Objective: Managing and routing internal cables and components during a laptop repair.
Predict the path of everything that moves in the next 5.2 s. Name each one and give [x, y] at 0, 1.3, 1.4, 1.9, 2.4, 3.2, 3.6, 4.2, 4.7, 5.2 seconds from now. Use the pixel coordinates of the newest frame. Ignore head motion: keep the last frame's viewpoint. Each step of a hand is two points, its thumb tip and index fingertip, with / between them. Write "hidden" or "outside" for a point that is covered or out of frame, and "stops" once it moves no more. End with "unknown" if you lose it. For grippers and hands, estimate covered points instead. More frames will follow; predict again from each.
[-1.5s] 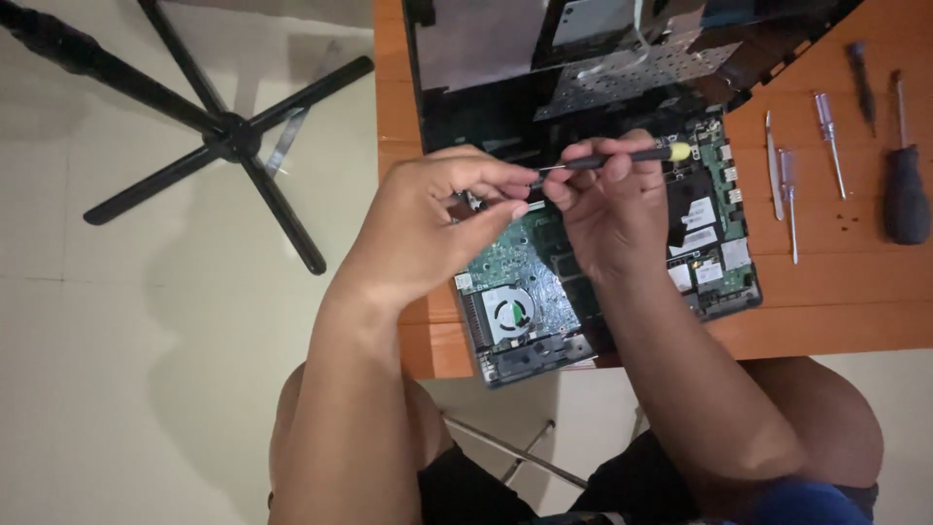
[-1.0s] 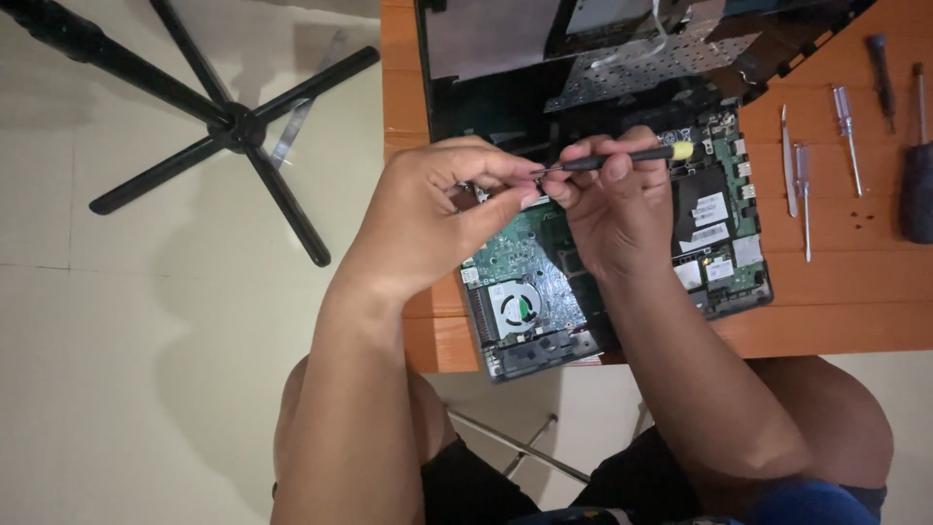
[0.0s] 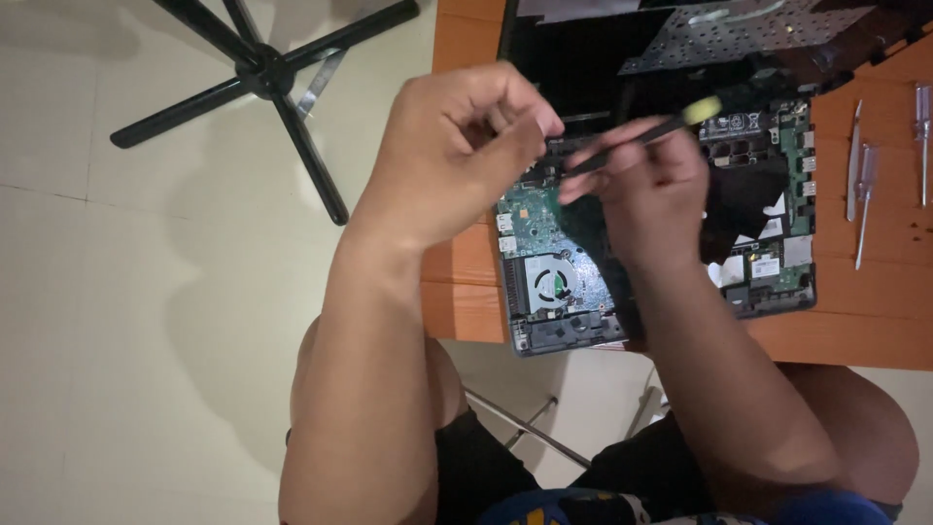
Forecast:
black screwdriver with yellow cap: [636, 141] hidden hidden [557, 191] [563, 187] [558, 180] [563, 184] [559, 182] stops
black plastic insulating sheet: [692, 226] [654, 207] [657, 204] [655, 202] [657, 201] [662, 202] [658, 202] [652, 203] [653, 202] [666, 195]
left hand: [550, 125]/[559, 140] [585, 200]/[562, 199] [586, 202]/[557, 199] [581, 202]/[551, 197] [588, 202]/[554, 195] [586, 190]/[556, 188] [590, 200]/[547, 197] [588, 197]/[553, 192] [592, 197]/[557, 190] [582, 197]/[552, 188]
right hand: [614, 149]/[605, 145] [529, 197]/[551, 211] [530, 203]/[561, 210] [531, 200]/[561, 217] [536, 197]/[547, 210] [530, 194]/[544, 200] [527, 195]/[536, 187] [534, 200]/[521, 192] [532, 201]/[524, 192] [526, 203]/[520, 192]

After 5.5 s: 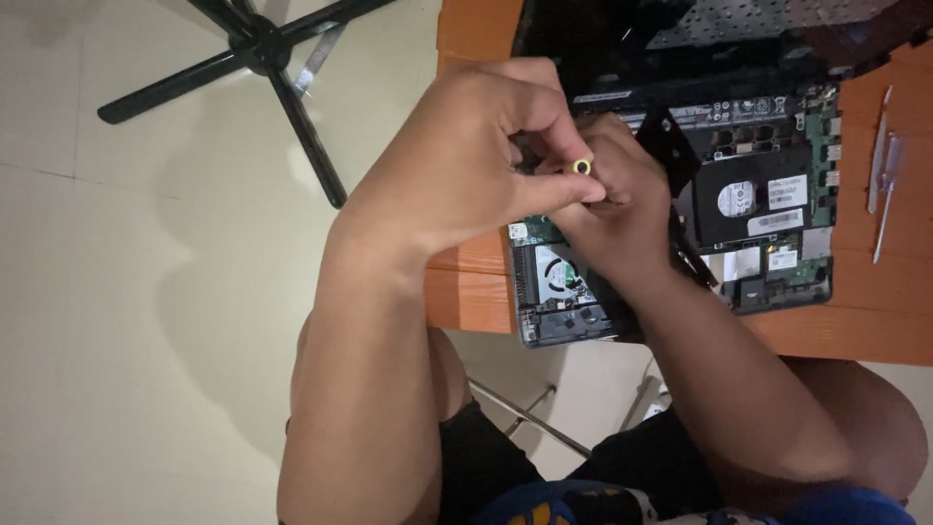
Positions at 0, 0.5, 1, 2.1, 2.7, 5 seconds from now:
black plastic insulating sheet: [679, 190] [679, 188] [679, 194] [685, 193] [682, 194] [601, 235]
right hand: [539, 169]/[553, 178] [542, 176]/[544, 179] [545, 173]/[563, 188] [549, 177]/[554, 185] [545, 168]/[586, 202] [790, 470]/[755, 398]

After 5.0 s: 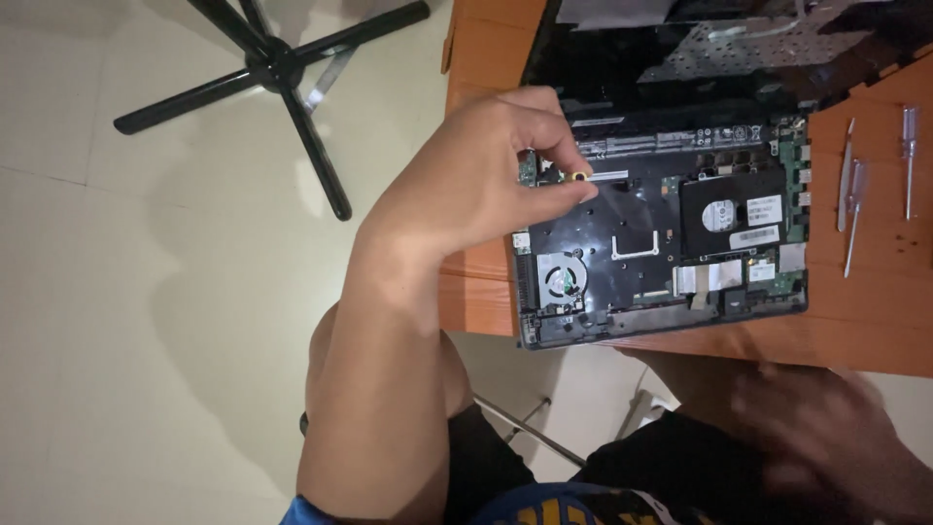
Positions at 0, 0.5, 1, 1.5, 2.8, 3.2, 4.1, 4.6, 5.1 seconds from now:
black screwdriver with yellow cap: [574, 178] [574, 183] [572, 177] [577, 177] [585, 174] [550, 177] [693, 274] [627, 260] [582, 228]
left hand: [593, 190]/[580, 187] [589, 197]/[570, 193] [587, 189]/[564, 194] [588, 188]/[568, 191] [605, 199]/[594, 179] [577, 88]/[595, 46] [483, 31]/[473, 68] [554, 64]/[538, 95] [625, 108]/[605, 123]
right hand: [775, 472]/[741, 399] [533, 211]/[556, 189] [556, 191]/[542, 189] [549, 176]/[573, 199] [554, 193]/[553, 197] [550, 195]/[536, 203] [666, 272]/[651, 259] [606, 266]/[601, 260] [567, 227]/[558, 234]

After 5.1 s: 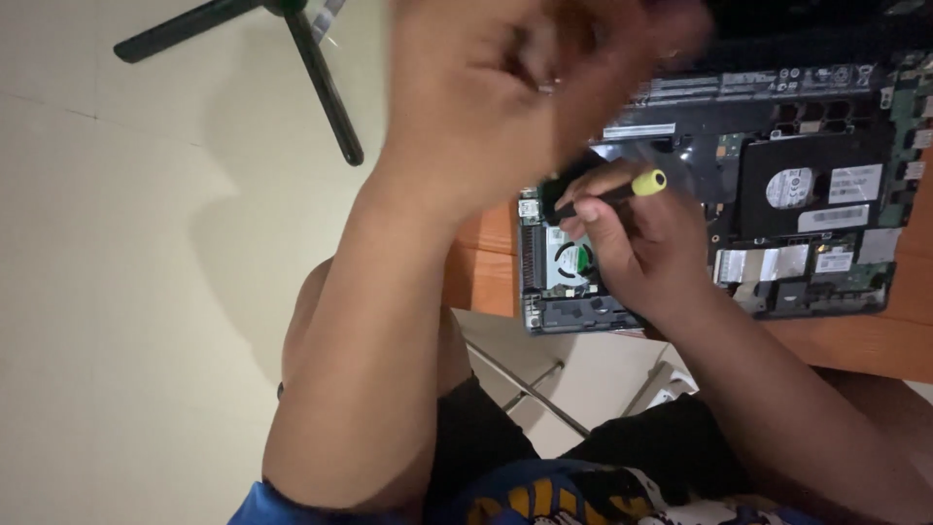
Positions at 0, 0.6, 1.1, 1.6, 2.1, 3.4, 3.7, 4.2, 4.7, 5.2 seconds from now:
black screwdriver with yellow cap: [608, 197] [630, 206] [616, 208] [603, 210] [613, 219] [761, 253] [668, 286] [875, 163] [876, 123] outside
left hand: [679, 32]/[644, 57] [649, 231]/[637, 200] [597, 211]/[586, 212] [605, 222]/[558, 203] [605, 223]/[546, 221] outside/[504, 28] outside outside [775, 85]/outside [664, 290]/[742, 174]
right hand: [588, 196]/[577, 202] [591, 215]/[597, 210] [585, 215]/[599, 185] [579, 206]/[599, 227] [576, 210]/[578, 205] [756, 259]/[714, 266] [655, 305]/[672, 328] [882, 177]/[818, 219] [855, 120]/[801, 125] outside

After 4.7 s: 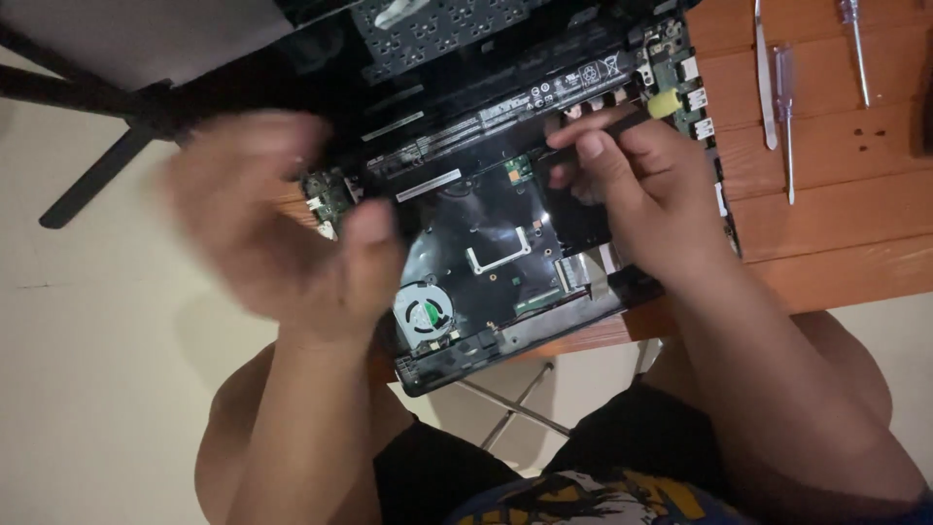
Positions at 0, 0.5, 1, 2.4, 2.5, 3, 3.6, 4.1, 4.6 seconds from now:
black screwdriver with yellow cap: [609, 130] [709, 101] [672, 145] [632, 174] [637, 176] [635, 164] [548, 296] [512, 305] [511, 303]
left hand: [373, 206]/[292, 155] [524, 318]/[534, 201] [524, 303]/[546, 235] [517, 300]/[533, 238] [512, 278]/[514, 219] [457, 195]/[439, 198] [458, 202]/[436, 198] [462, 212]/[438, 195] [444, 199]/[441, 195]
right hand: [585, 136]/[559, 146] [737, 76]/[674, 109] [701, 101]/[650, 136] [637, 136]/[608, 175] [632, 139]/[614, 186] [620, 146]/[621, 174] [535, 315]/[524, 284] [510, 322]/[505, 295] [503, 332]/[495, 291]

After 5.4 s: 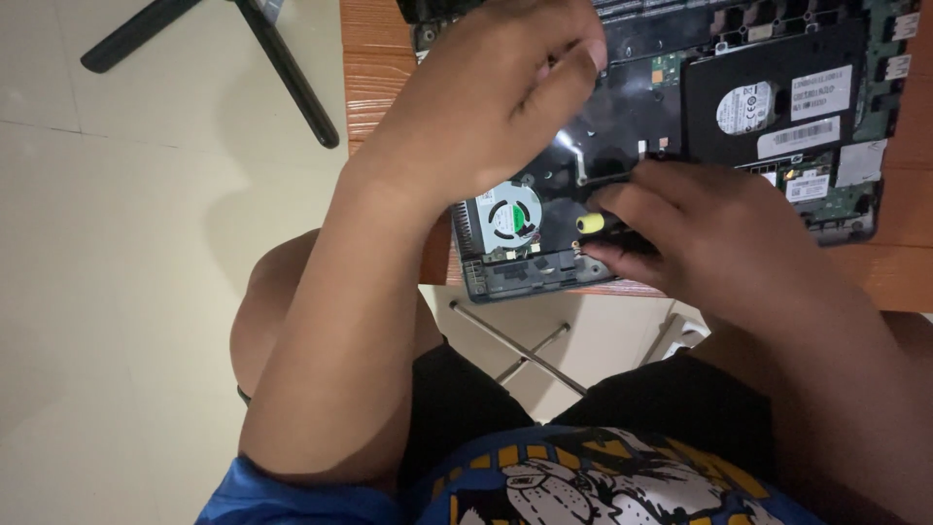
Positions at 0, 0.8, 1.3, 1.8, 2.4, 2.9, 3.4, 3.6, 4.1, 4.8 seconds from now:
black screwdriver with yellow cap: [615, 222] hidden hidden hidden outside [825, 51] [802, 61] [797, 63] [769, 78] [737, 23]
black plastic insulating sheet: [598, 134] [602, 134] [617, 127] [662, 48] [607, 22] [618, 17] [617, 20] [618, 22] [615, 22] [642, 1]
left hand: [583, 59]/[586, 82] [514, 122]/[615, 86] [565, 132]/[604, 91] [595, 66]/[573, 69] [542, 43]/[518, 42] [538, 42]/[515, 55] [539, 45]/[501, 71] [538, 44]/[516, 54] [540, 47]/[525, 49] [611, 58]/outside
right hand: [593, 249]/[606, 206] [901, 104]/[882, 135] outside/[907, 126] outside [928, 12]/[896, 17] [801, 38]/[781, 46] [774, 62]/[763, 59] [767, 64]/[758, 58] [735, 78]/[726, 72] [690, 54]/[711, 53]

